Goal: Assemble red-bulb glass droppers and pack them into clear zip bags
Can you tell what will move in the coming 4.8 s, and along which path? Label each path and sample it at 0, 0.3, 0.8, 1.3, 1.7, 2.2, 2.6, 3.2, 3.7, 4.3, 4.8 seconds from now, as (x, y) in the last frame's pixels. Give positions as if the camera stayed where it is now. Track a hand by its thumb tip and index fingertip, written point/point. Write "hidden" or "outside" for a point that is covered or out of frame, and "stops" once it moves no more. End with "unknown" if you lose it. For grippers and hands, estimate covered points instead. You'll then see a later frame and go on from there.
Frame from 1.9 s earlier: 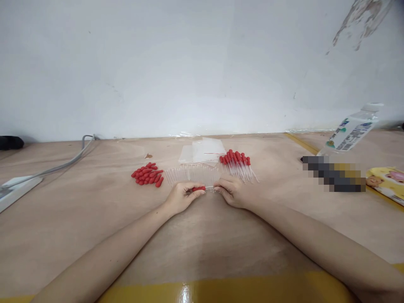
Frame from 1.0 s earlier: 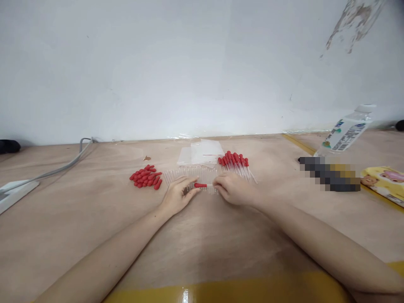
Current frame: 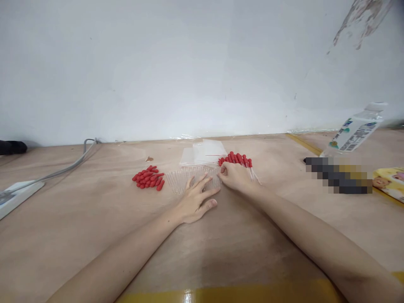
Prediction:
red rubber bulb: hidden hidden hidden hidden (184, 171) (198, 182) (198, 185) (197, 188) (197, 193) (197, 194) (222, 162)
clear glass dropper tube: hidden hidden hidden (219, 169) (218, 169) (211, 181) (209, 187) (210, 187) (210, 192) (209, 192) (228, 169)
left hand: (215, 201)/(220, 190) (203, 186)/(207, 180) (162, 181)/(160, 184) (162, 179)/(160, 181) (183, 172)/(183, 174) (200, 185)/(203, 183) (199, 187)/(202, 186) (203, 191)/(204, 189) (203, 195)/(205, 194) (203, 195)/(206, 195) (173, 174)/(170, 175)
right hand: (221, 172)/(223, 173) (223, 173)/(222, 174) (223, 177)/(224, 180) (221, 172)/(224, 176) (224, 174)/(218, 172) (218, 186)/(214, 185) (214, 190)/(212, 192) (216, 187)/(213, 188) (216, 191)/(213, 193) (211, 192)/(213, 198) (227, 170)/(233, 178)

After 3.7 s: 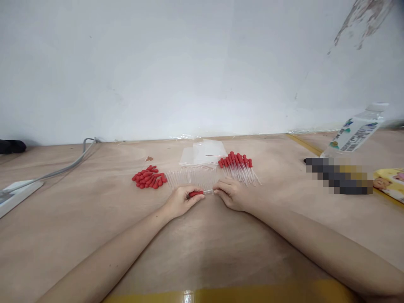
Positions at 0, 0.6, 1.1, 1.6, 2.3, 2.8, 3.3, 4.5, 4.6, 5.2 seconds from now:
red rubber bulb: (197, 193) (197, 194) (222, 162) hidden hidden hidden hidden hidden hidden hidden
clear glass dropper tube: (210, 192) (209, 192) (228, 169) hidden hidden hidden hidden hidden hidden hidden
red rubber bulb: hidden hidden hidden hidden hidden (175, 167) (201, 185) (203, 195) (202, 194) (199, 195)
clear glass dropper tube: hidden hidden hidden hidden hidden (218, 167) (214, 183) (213, 194) stops
left hand: (203, 195)/(204, 194) (203, 195)/(205, 195) (173, 174)/(169, 175) (164, 178)/(160, 178) (168, 173)/(159, 176) (175, 170)/(174, 173) (200, 187)/(203, 185) (205, 196)/(208, 199) stops
right hand: (216, 191)/(213, 193) (210, 192)/(213, 198) (227, 170)/(233, 178) (219, 170)/(225, 175) (216, 174)/(219, 176) (221, 171)/(222, 174) (221, 187)/(218, 186) (219, 194)/(219, 197) (220, 192)/(218, 195) (219, 193)/(216, 195)

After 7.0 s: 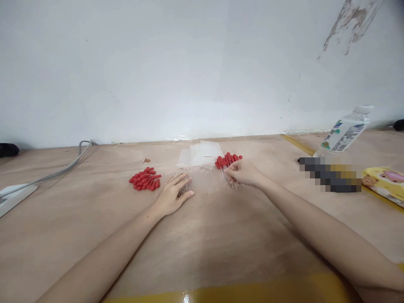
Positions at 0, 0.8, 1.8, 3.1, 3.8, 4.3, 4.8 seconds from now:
red rubber bulb: hidden hidden (161, 168) (200, 197) (196, 194) (196, 197) (210, 172)
clear glass dropper tube: hidden hidden (214, 176) (210, 196) (209, 193) (207, 197) (219, 180)
left hand: (193, 193)/(192, 179) (186, 182)/(187, 176) (160, 168)/(159, 170) (201, 197)/(205, 199) (203, 196)/(204, 195) (203, 200)/(205, 200) (198, 194)/(200, 178)
right hand: (226, 174)/(231, 182) (218, 177)/(220, 180) (221, 184)/(214, 181) (215, 195)/(213, 199) (215, 193)/(213, 194) (210, 196)/(212, 200) (223, 181)/(225, 188)

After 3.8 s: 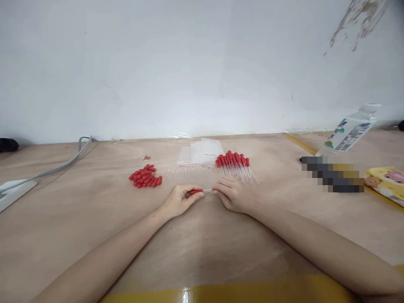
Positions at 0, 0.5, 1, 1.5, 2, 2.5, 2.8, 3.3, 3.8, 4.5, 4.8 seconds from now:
red rubber bulb: (196, 192) (196, 196) (211, 170) (223, 161) hidden hidden hidden hidden hidden hidden hidden
clear glass dropper tube: (209, 191) (208, 195) (220, 178) hidden hidden hidden hidden hidden hidden hidden hidden
red rubber bulb: hidden hidden hidden hidden hidden hidden (170, 167) (197, 184) (198, 189) (197, 193) (197, 197)
clear glass dropper tube: hidden hidden hidden hidden hidden (215, 170) (218, 173) (210, 184) (208, 191) (210, 192) (209, 196)
left hand: (203, 194)/(204, 193) (203, 198)/(205, 198) (198, 192)/(200, 176) (197, 193)/(197, 180) (170, 172)/(168, 171) (150, 168)/(145, 171) (170, 167)/(168, 169) (198, 187)/(200, 184) (199, 189)/(202, 189) (203, 196)/(203, 195) (203, 199)/(205, 197)
right hand: (215, 191)/(213, 193) (210, 194)/(212, 199) (224, 179)/(225, 186) (227, 165)/(231, 173) (216, 177)/(218, 178) (220, 175)/(222, 178) (223, 181)/(222, 181) (216, 189)/(211, 186) (213, 193)/(211, 194) (216, 192)/(212, 194) (212, 195)/(211, 199)

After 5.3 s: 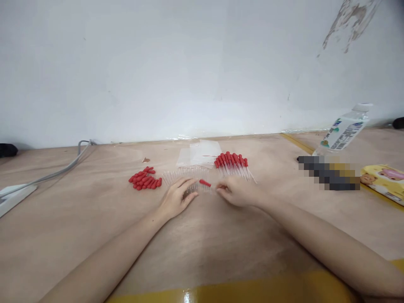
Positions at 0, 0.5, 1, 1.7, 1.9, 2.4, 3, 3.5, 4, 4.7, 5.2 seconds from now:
red rubber bulb: (205, 183) (217, 164) (215, 162) hidden hidden hidden hidden hidden hidden hidden hidden
clear glass dropper tube: (215, 189) (221, 172) hidden hidden hidden hidden hidden hidden hidden hidden hidden
red rubber bulb: hidden hidden hidden hidden hidden (193, 181) (196, 184) (197, 191) (198, 194) (215, 164) hidden
clear glass dropper tube: hidden hidden hidden (216, 172) (215, 174) (210, 181) (207, 188) (209, 190) (209, 193) (220, 173) hidden
left hand: (197, 192)/(200, 182) (195, 191)/(196, 180) (195, 192)/(196, 180) (160, 180)/(156, 180) (156, 180)/(157, 180) (192, 183)/(197, 180) (199, 187)/(200, 187) (202, 194)/(204, 193) (203, 195)/(205, 195) (191, 188)/(190, 179) (162, 177)/(155, 179)
right hand: (219, 188)/(219, 193) (221, 163)/(225, 169) (213, 180)/(216, 182) (221, 179)/(221, 179) (222, 182)/(219, 179) (218, 185)/(215, 185) (211, 191)/(211, 193) (215, 189)/(213, 192) (212, 192)/(214, 196) (218, 166)/(224, 172) (208, 175)/(211, 177)

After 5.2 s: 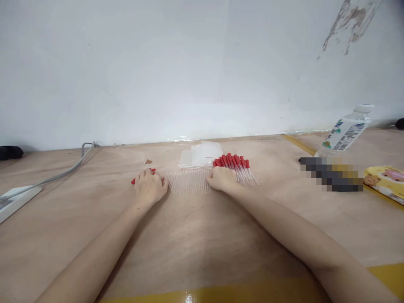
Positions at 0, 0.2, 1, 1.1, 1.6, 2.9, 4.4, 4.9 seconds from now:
red rubber bulb: (164, 181) (164, 181) (196, 187) (197, 188) (200, 193) (198, 198) hidden hidden
left hand: (164, 178)/(157, 180) (165, 179)/(159, 183) (197, 190)/(201, 187) (199, 191)/(202, 188) (201, 195)/(204, 194) (203, 199)/(204, 198) unknown
right hand: (210, 177)/(212, 178) (207, 176)/(209, 177) (219, 191)/(215, 190) (217, 193)/(214, 192) (215, 196)/(213, 198) (213, 195)/(213, 199) (210, 176)/(215, 179) (211, 175)/(214, 176)

